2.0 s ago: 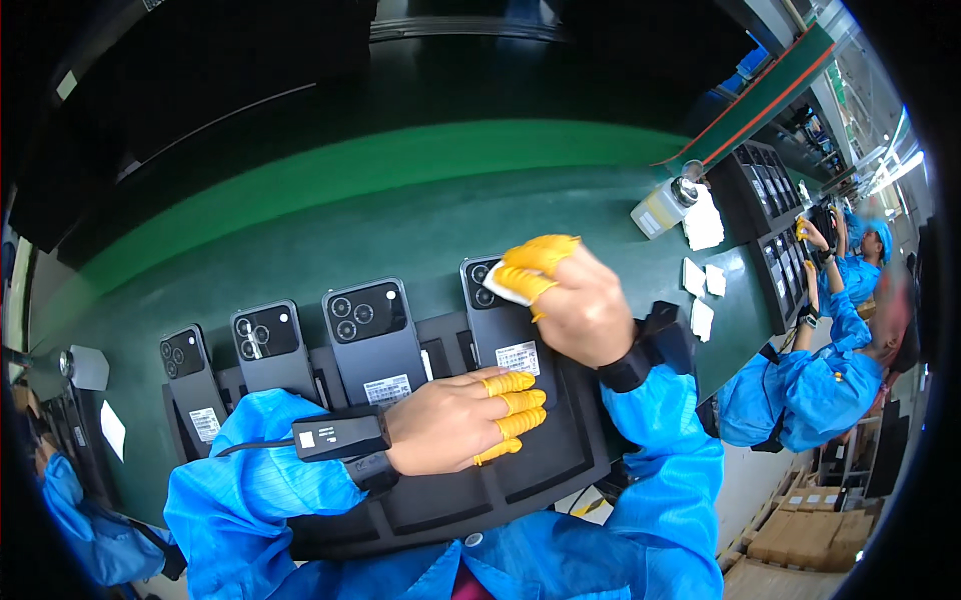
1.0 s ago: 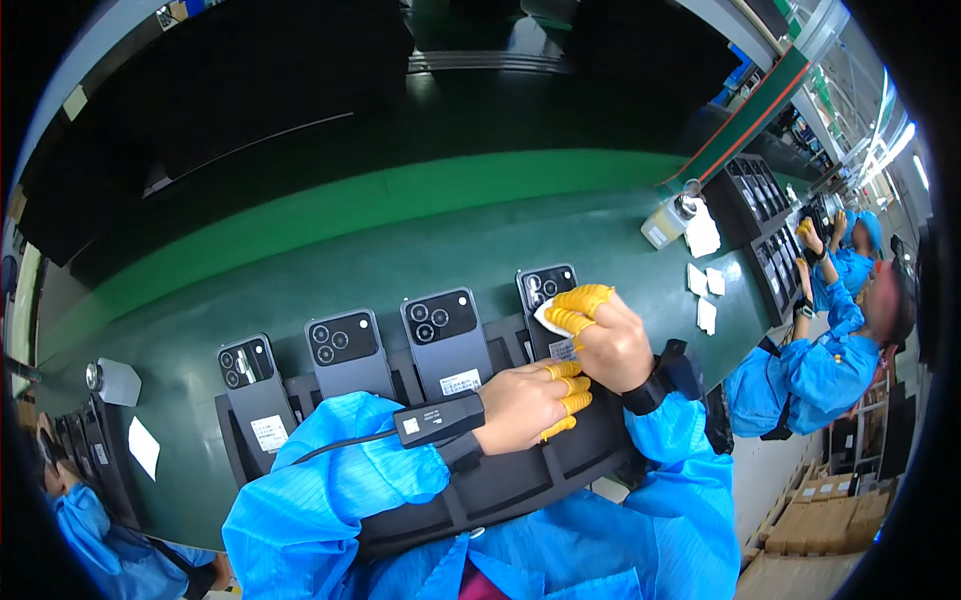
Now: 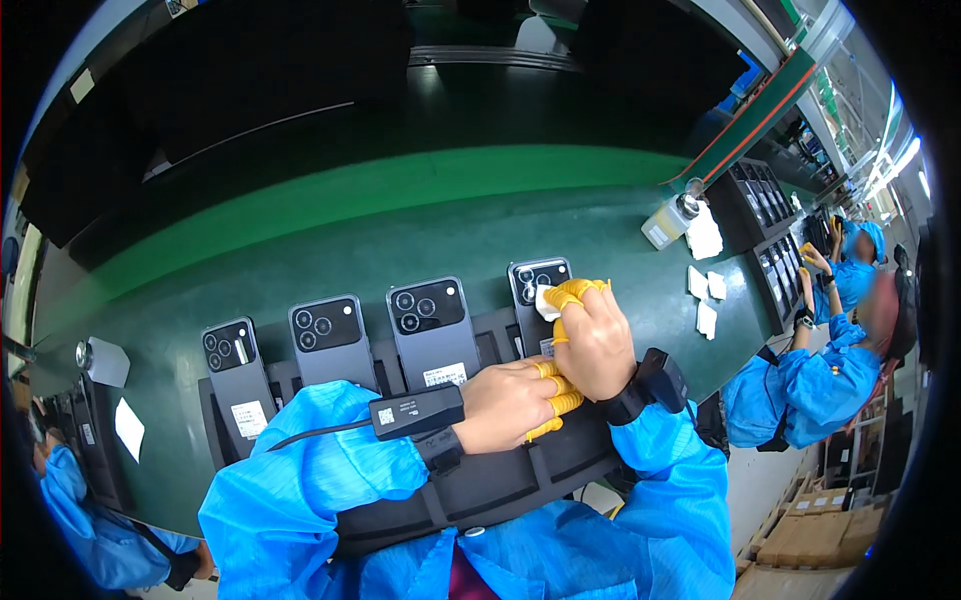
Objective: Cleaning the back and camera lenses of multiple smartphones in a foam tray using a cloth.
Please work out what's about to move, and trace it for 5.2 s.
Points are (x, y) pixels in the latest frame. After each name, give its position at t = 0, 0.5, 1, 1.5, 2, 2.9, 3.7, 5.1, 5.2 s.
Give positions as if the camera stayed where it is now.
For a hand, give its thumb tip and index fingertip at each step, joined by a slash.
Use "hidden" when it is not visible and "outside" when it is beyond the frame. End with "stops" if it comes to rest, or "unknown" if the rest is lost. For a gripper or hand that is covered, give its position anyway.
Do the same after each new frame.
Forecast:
folded white cleaning cloth: (547, 303) (520, 325) (521, 292) (570, 256) (513, 298) (560, 314) (599, 294) (566, 321) (579, 306)
left hand: (552, 427)/(560, 405) (553, 422)/(571, 398) (553, 422)/(580, 396) (556, 420)/(583, 396) (539, 424)/(562, 403) (551, 421)/(574, 398) (556, 420)/(583, 396) stops
right hand: (566, 330)/(563, 314) (557, 326)/(538, 313) (548, 312)/(533, 297) (596, 271)/(583, 255) (533, 314)/(521, 294) (590, 338)/(573, 322) (618, 312)/(608, 301) (595, 329)/(578, 318) (604, 320)/(590, 308)

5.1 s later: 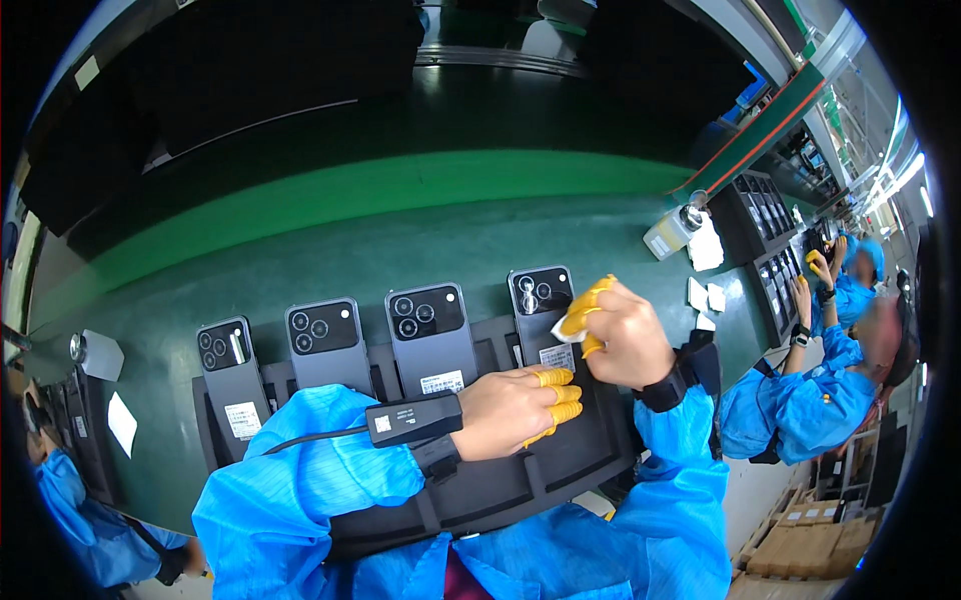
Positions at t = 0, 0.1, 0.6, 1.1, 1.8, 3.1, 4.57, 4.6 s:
folded white cleaning cloth: (565, 330) (578, 315) (630, 300) (602, 287) (623, 282) (614, 291) stops
right hand: (593, 339)/(576, 328) (603, 331)/(589, 318) (647, 322)/(640, 308) (614, 292)/(609, 278) (628, 288)/(626, 275) (623, 298)/(622, 286) stops

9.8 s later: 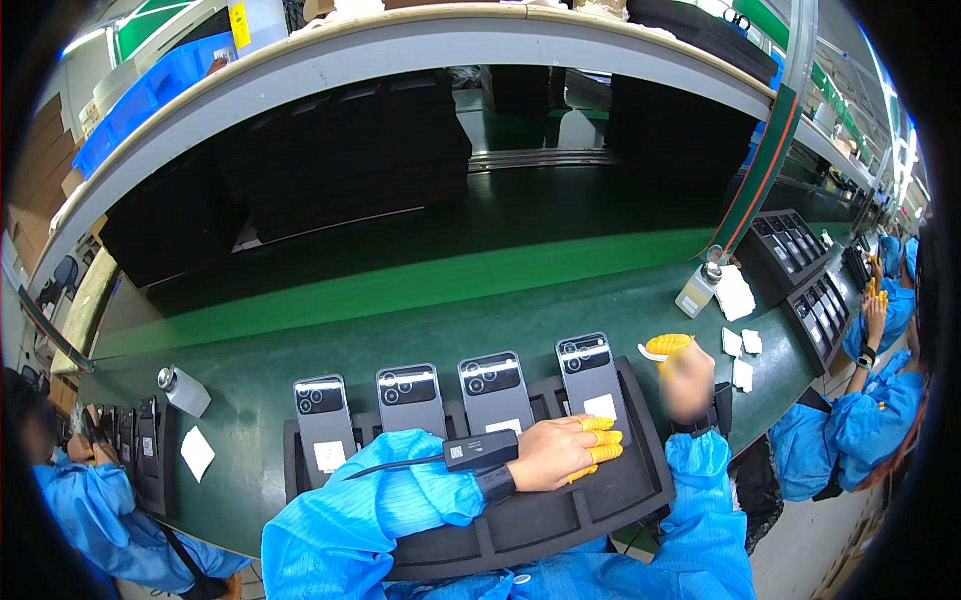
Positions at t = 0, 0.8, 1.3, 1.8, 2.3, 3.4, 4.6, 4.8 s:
folded white cleaning cloth: (650, 354) (650, 355) (650, 354) (652, 354) (571, 345) (723, 268) (493, 376) (492, 382)
left hand: (594, 467)/(621, 446) (592, 466)/(619, 448) (593, 467)/(619, 447) (538, 477)/(567, 445) (497, 503)/(520, 463) (490, 492)/(509, 473) (507, 488)/(525, 465) (509, 487)/(527, 465)
right hand: (659, 359)/(655, 347) (659, 358)/(655, 346) (661, 359)/(655, 346) (663, 360)/(655, 347) (600, 345)/(573, 334) (731, 279)/(726, 272) (529, 379)/(497, 365) (520, 393)/(490, 372)

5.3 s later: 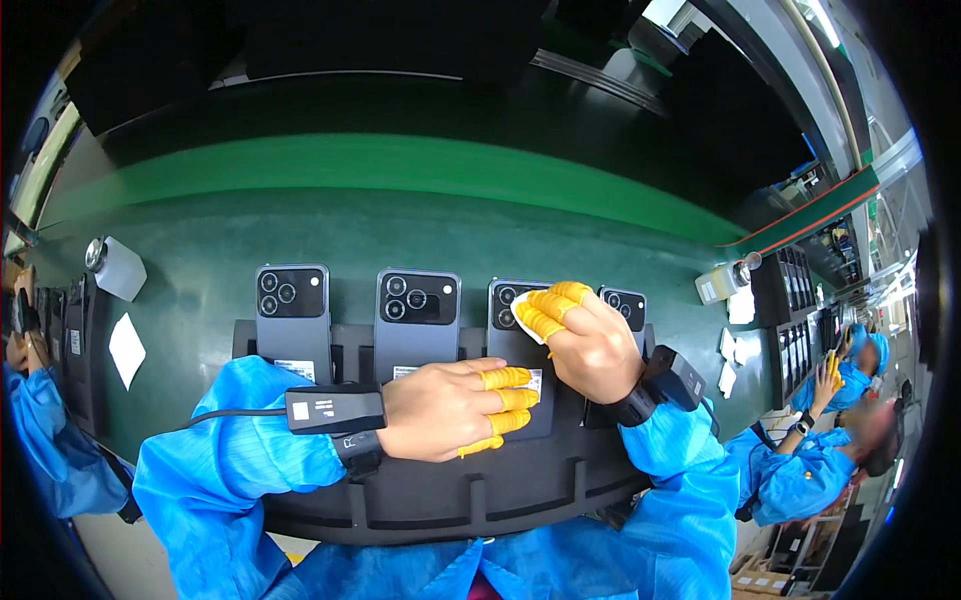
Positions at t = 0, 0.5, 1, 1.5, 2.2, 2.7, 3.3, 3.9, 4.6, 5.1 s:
folded white cleaning cloth: (526, 316) (509, 326) (525, 338) (498, 324) (532, 298) (498, 314) (518, 287) (512, 290) (524, 302) (497, 324)
left hand: (498, 441)/(522, 416) (475, 439)/(527, 417) (489, 439)/(526, 417) (495, 439)/(525, 417) (498, 447)/(528, 414) (498, 447)/(530, 415) (499, 444)/(528, 415) (498, 439)/(528, 415) stops
right hand: (550, 340)/(528, 310) (535, 372)/(513, 338) (547, 369)/(526, 341) (522, 344)/(505, 319) (563, 316)/(543, 292) (517, 340)/(503, 312) (541, 307)/(527, 279) (536, 317)/(522, 290) (547, 320)/(532, 300) (522, 342)/(506, 326)

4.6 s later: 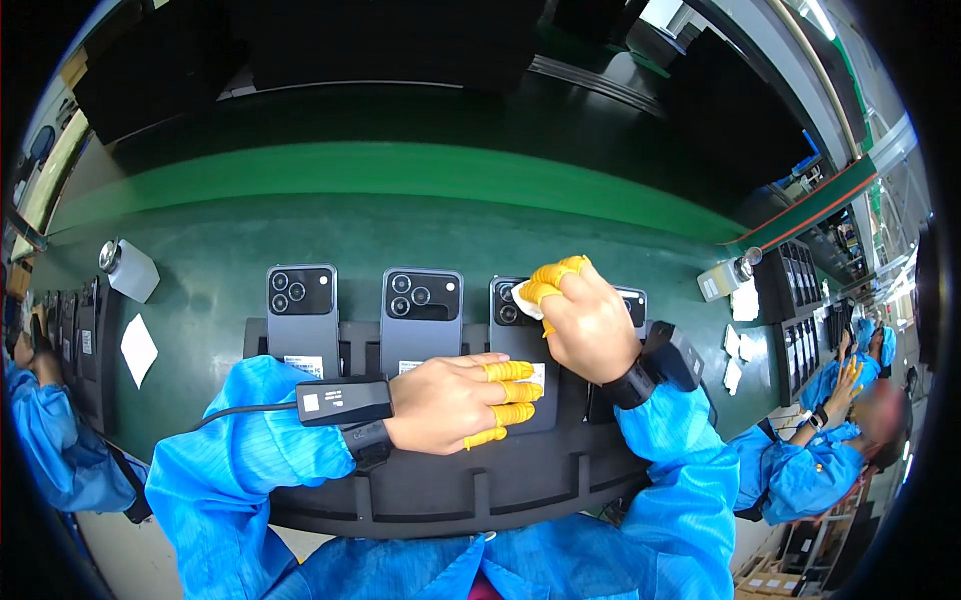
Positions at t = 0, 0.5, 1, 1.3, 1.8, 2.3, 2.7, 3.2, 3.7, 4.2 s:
folded white cleaning cloth: (526, 300) (500, 322) (498, 313) (532, 330) (527, 325) (533, 290) (514, 306) (517, 291) (508, 285) (512, 326)
left hand: (502, 432)/(530, 411) (501, 433)/(533, 409) (482, 431)/(537, 410) (481, 428)/(536, 408) stops
right hand: (549, 317)/(534, 298) (525, 340)/(509, 323) (530, 337)/(509, 317) (561, 346)/(544, 329) (556, 341)/(541, 331) (556, 306)/(545, 293) (542, 318)/(527, 306) (543, 317)/(533, 297) (543, 311)/(527, 294) (540, 353)/(524, 330)

